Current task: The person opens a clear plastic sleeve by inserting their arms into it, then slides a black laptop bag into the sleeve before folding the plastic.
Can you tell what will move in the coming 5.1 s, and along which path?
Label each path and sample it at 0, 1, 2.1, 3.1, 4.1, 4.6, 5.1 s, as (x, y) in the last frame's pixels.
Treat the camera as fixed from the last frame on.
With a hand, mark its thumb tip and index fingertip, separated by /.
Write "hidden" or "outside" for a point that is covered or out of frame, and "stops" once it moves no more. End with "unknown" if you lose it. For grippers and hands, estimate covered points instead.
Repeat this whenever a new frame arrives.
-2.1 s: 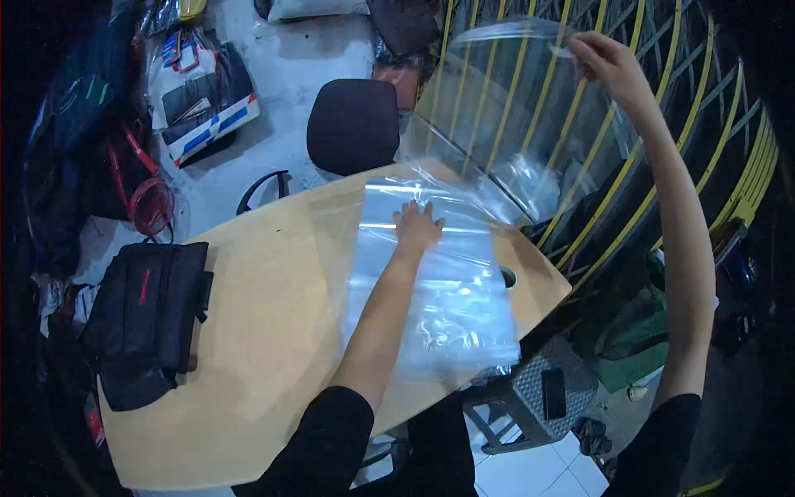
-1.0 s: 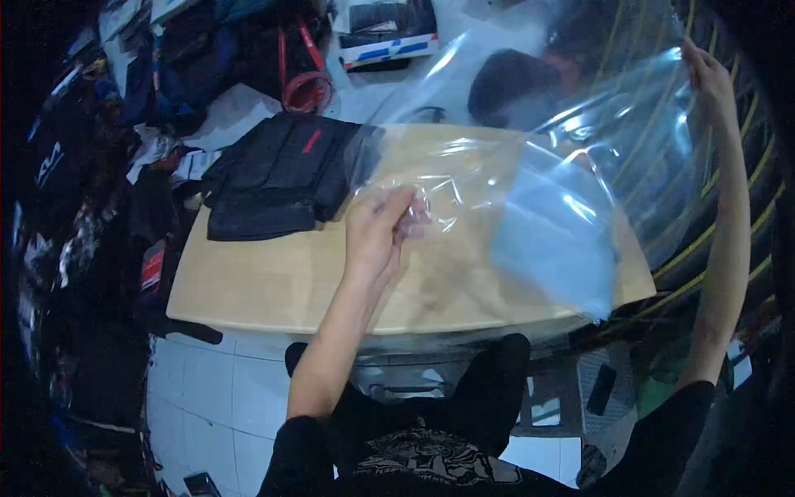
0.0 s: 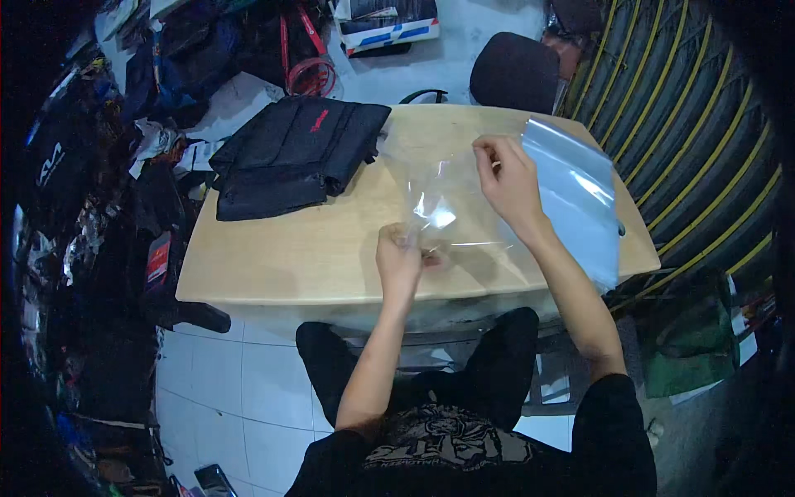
clear plastic sleeve: (450, 199) (444, 209) (419, 208) (403, 181) (444, 193) (430, 204) (439, 215)
left hand: (415, 229)/(399, 226) (447, 233)/(442, 228) (358, 95)/(394, 93) (349, 99)/(383, 98) (436, 99)/(415, 81) (354, 124)/(358, 114) (454, 162)/(443, 141)
right hand: (476, 156)/(475, 149) (485, 178)/(482, 167) (469, 376)/(468, 365) (453, 121)/(436, 120) (487, 106)/(501, 101) (468, 127)/(490, 117) (469, 97)/(460, 97)

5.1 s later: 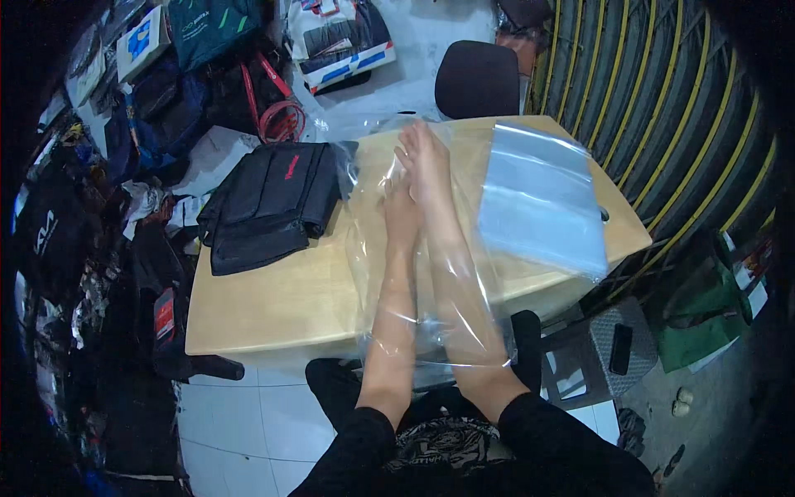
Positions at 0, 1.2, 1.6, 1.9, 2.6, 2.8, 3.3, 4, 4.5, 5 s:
clear plastic sleeve: (416, 242) (411, 250) (417, 229) (436, 209) (411, 215) (421, 227) stops
black ViewSonic laptop bag: (273, 201) (273, 201) (273, 201) (273, 201) (273, 201) (273, 201) (264, 206) (271, 278) (229, 281) (168, 296)
left hand: (423, 187)/(410, 169) (399, 175)/(388, 166) (412, 163)/(400, 163) (423, 209)/(419, 199) (329, 239)/(329, 239) (330, 228)/(317, 202) (314, 230)/(306, 206) (225, 343)/(213, 328) (203, 320)/(209, 310) (163, 332)/(152, 325)
right hand: (423, 122)/(417, 122) (402, 200)/(424, 179) (408, 214)/(431, 176) (423, 159)/(455, 135) (449, 277)/(442, 248) (456, 289)/(445, 262) (391, 288)/(371, 265) (298, 218)/(337, 195) (269, 216)/(267, 218) (240, 228)/(218, 208)

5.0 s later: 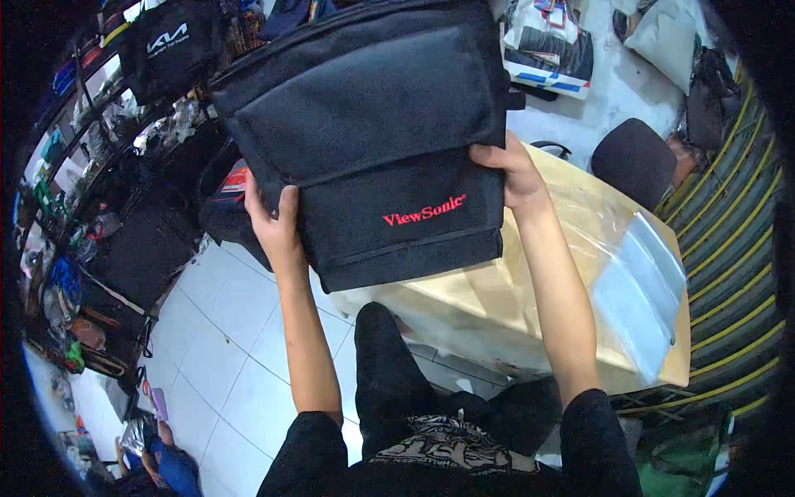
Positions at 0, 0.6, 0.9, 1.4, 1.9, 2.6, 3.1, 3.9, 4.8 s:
clear plastic sleeve: (571, 255) (571, 255) (571, 255) (571, 255) (571, 255) (576, 253) (576, 249) (562, 268) (562, 268)
black ViewSonic laptop bag: (379, 155) (394, 166) (401, 137) (550, 136) (733, 329) (618, 361) (608, 364) (579, 430) (608, 411)
left hand: (286, 186)/(271, 172) (323, 170)/(306, 152) (359, 152)/(333, 142) (447, 164)/(488, 108) (541, 299)/(564, 285) (570, 268)/(572, 263) (577, 269)/(572, 264) (536, 391)/(541, 397) (551, 376)/(558, 363)
right hand: (472, 152)/(449, 119) (453, 139)/(459, 119) (435, 130)/(470, 138) (495, 136)/(535, 107) unknown

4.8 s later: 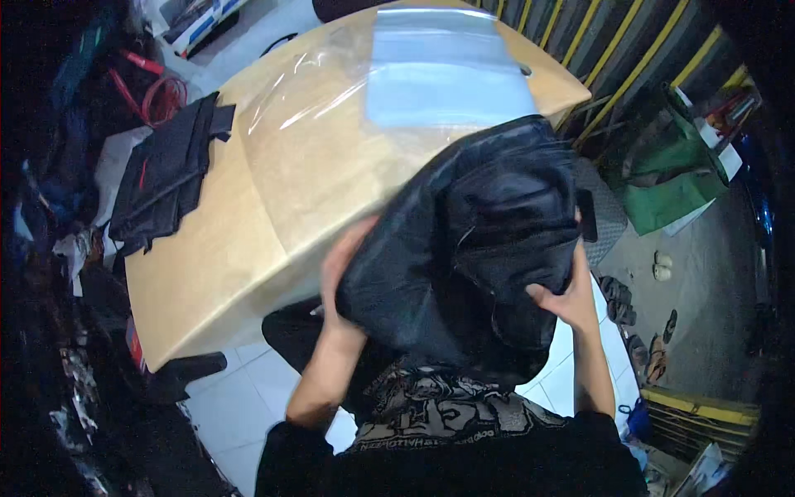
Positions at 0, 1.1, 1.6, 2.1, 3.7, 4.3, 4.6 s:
clear plastic sleeve: (317, 143) (317, 143) (314, 138) (304, 134) (295, 125) (293, 121) (285, 123)
black ViewSonic laptop bag: (466, 248) (591, 200) (431, 277) (394, 232) (415, 243) (390, 227) (376, 216)
left hand: (389, 251)/(391, 227) (341, 226)/(339, 213) (327, 194)/(321, 195) (300, 160)/(298, 155) (326, 195)/(327, 174) (376, 164)/(381, 142) (357, 181)/(368, 154)
right hand: (524, 295)/(553, 218) (594, 242)/(623, 201) (521, 313)/(501, 250) (487, 278)/(462, 193) (417, 160)/(444, 147) (413, 153)/(430, 131) (522, 213)/(471, 215)

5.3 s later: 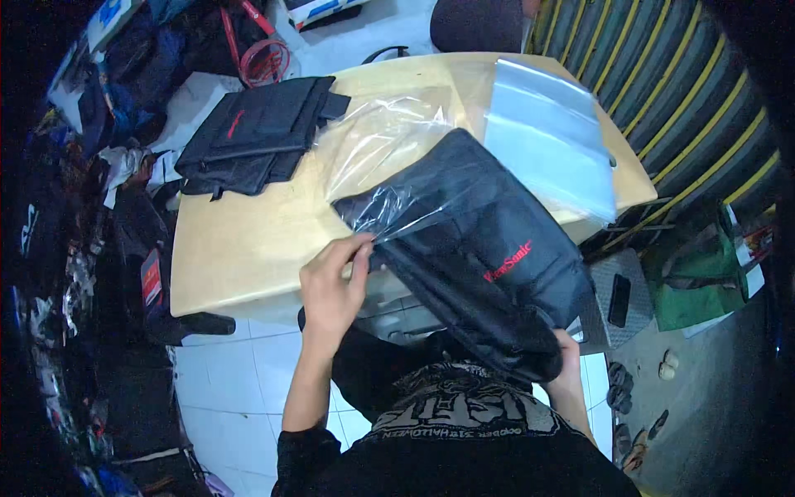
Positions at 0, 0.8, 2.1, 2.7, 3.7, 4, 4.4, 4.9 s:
clear plastic sleeve: (404, 168) (442, 148) (567, 202) (514, 194) (499, 196) (496, 199) (504, 201) (481, 230)
black ViewSonic laptop bag: (472, 248) (487, 239) (521, 167) (516, 166) (493, 167) (490, 168) (499, 178) (473, 203)
left hand: (367, 247)/(368, 233) (403, 254)/(410, 241) (580, 278)/(595, 258) (420, 313)/(451, 275) (405, 313)/(409, 307) (409, 291)/(411, 288) (417, 283)/(419, 279) (428, 309)/(428, 307)
right hand: (545, 333)/(535, 321) (538, 327)/(538, 306) (496, 189)/(472, 188) (526, 215)/(501, 220) (597, 271)/(578, 274) (578, 284)/(574, 283) (590, 286)/(577, 284) (562, 250)/(552, 253)

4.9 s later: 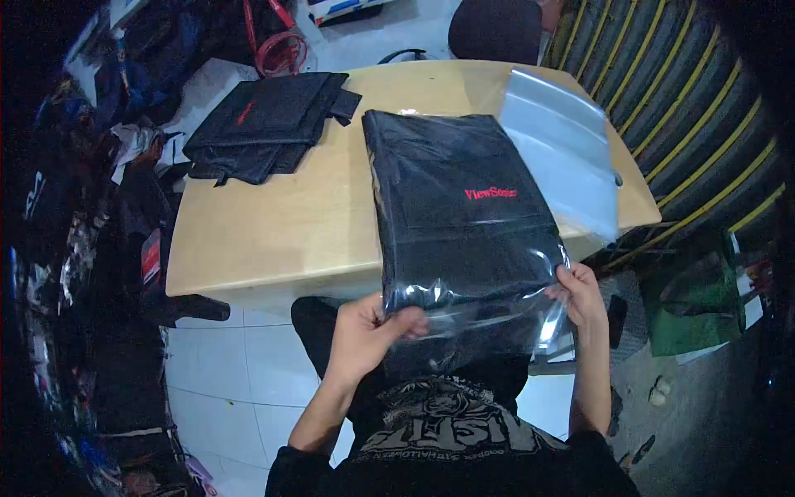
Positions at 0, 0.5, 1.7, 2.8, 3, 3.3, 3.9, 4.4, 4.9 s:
clear plastic sleeve: (466, 236) (274, 422) (255, 424) (275, 410) stops
black ViewSonic laptop bag: (462, 209) (238, 388) (256, 425) (271, 412) stops
clear plastic sleeve: hidden hidden hidden (549, 151) (548, 153) (546, 148) (606, 52) (739, 119) (623, 158)
left hand: (417, 313)/(417, 311) outside (260, 469)/(262, 463) (413, 307)/(416, 297) (443, 296)/(448, 285) (504, 180)/(501, 153) (541, 202)/(536, 184) (616, 128)/(613, 136) (456, 186)/(461, 188)
right hand: (559, 266)/(548, 268) (344, 306)/(351, 328) (409, 307)/(410, 318) (551, 177)/(553, 172) (558, 166)/(559, 167) (569, 151)/(571, 153) outside/(649, 2) unknown

